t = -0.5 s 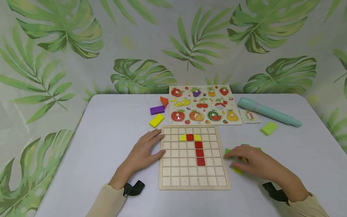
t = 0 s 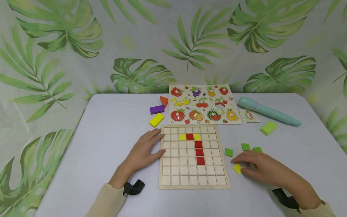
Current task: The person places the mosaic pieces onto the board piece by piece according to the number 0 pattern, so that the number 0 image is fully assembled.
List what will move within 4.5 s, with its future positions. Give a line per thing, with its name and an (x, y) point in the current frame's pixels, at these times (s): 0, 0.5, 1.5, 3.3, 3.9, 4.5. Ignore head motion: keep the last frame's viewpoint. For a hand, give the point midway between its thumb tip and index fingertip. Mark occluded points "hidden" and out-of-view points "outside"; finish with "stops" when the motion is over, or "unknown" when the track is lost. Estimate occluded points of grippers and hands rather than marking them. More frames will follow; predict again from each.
yellow quarter-circle tile: (237, 168) (238, 170) (212, 168) (201, 169) stops
right hand: (238, 166) (237, 170) (212, 168) (206, 164) (222, 153) (229, 153)

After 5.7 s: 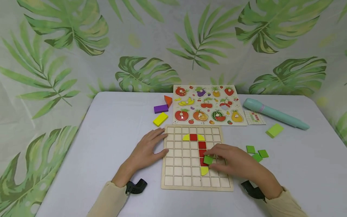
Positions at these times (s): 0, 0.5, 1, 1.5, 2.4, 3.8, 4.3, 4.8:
green square tile: (208, 160) (196, 170) stops
yellow quarter-circle tile: hidden (251, 160) (251, 160) (251, 160) hidden (239, 155) (236, 156) (232, 154)
right hand: (208, 161) (196, 171) (197, 172) (204, 166) (235, 153) (242, 156) (237, 155) (232, 156)

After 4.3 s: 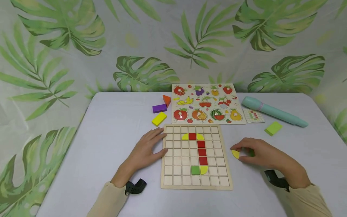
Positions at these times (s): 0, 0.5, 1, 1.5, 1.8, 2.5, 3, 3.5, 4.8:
yellow quarter-circle tile: (235, 154) (232, 153) (212, 156) (194, 164) (187, 168) stops
right hand: (237, 154) (231, 155) (213, 158) (195, 165) (188, 169) (187, 170) (187, 172) (198, 165) (249, 145)

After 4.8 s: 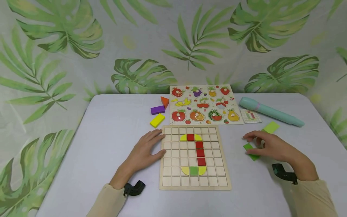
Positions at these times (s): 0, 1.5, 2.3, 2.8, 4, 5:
green square tile: (248, 147) (227, 142) (196, 154) (188, 161) (184, 162) (184, 162)
right hand: (246, 145) (227, 143) (198, 154) (190, 162) (209, 150) (257, 144)

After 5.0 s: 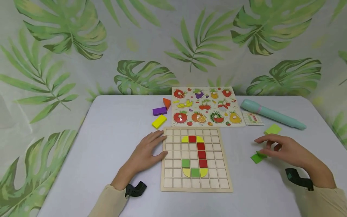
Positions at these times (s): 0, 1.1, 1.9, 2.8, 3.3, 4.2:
green square tile: (262, 154) (258, 149) (230, 144) (188, 153) (185, 155) (185, 156)
right hand: (259, 146) (258, 150) (231, 145) (189, 153) (188, 156) (187, 156)

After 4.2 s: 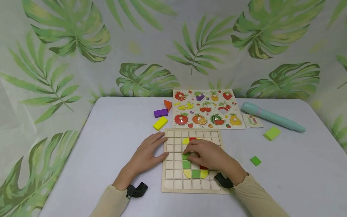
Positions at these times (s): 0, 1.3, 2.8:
green square tile: (255, 161) (255, 161) (209, 145)
right hand: (188, 157) (251, 158) (209, 146)

